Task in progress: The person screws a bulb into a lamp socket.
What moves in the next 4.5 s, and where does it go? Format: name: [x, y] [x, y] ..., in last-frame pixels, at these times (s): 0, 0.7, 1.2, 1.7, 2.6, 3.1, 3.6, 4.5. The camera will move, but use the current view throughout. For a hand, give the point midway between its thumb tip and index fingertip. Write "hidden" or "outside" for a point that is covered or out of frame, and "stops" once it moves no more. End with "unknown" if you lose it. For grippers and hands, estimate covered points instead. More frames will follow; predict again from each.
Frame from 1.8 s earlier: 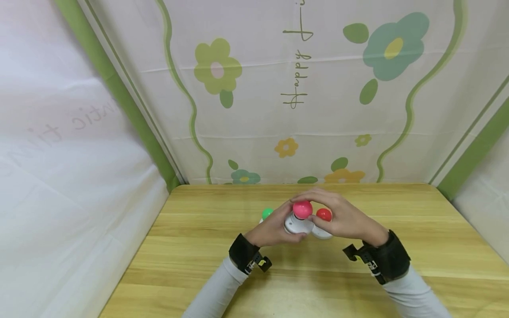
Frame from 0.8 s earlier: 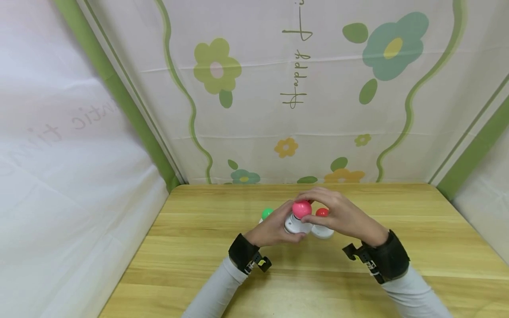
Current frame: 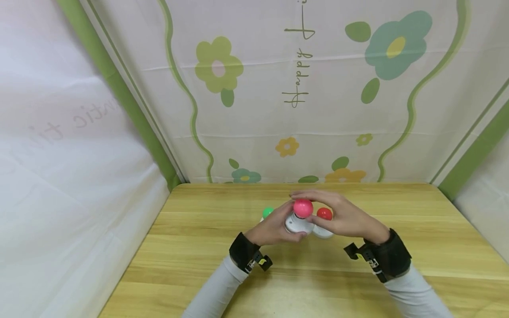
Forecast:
pink light bulb: [303, 208] [302, 210] [303, 208] [305, 211] [301, 205] [300, 203] [297, 205] [246, 203]
white round lamp socket: [298, 224] [298, 225] [298, 224] [300, 227] [295, 221] [298, 218] [294, 217] [251, 215]
left hand: [311, 220] [311, 221] [311, 222] [313, 225] [309, 214] [299, 207] [298, 208] [248, 205]
right hand: [301, 211] [301, 213] [300, 214] [301, 216] [297, 209] [301, 207] [301, 206] [324, 204]

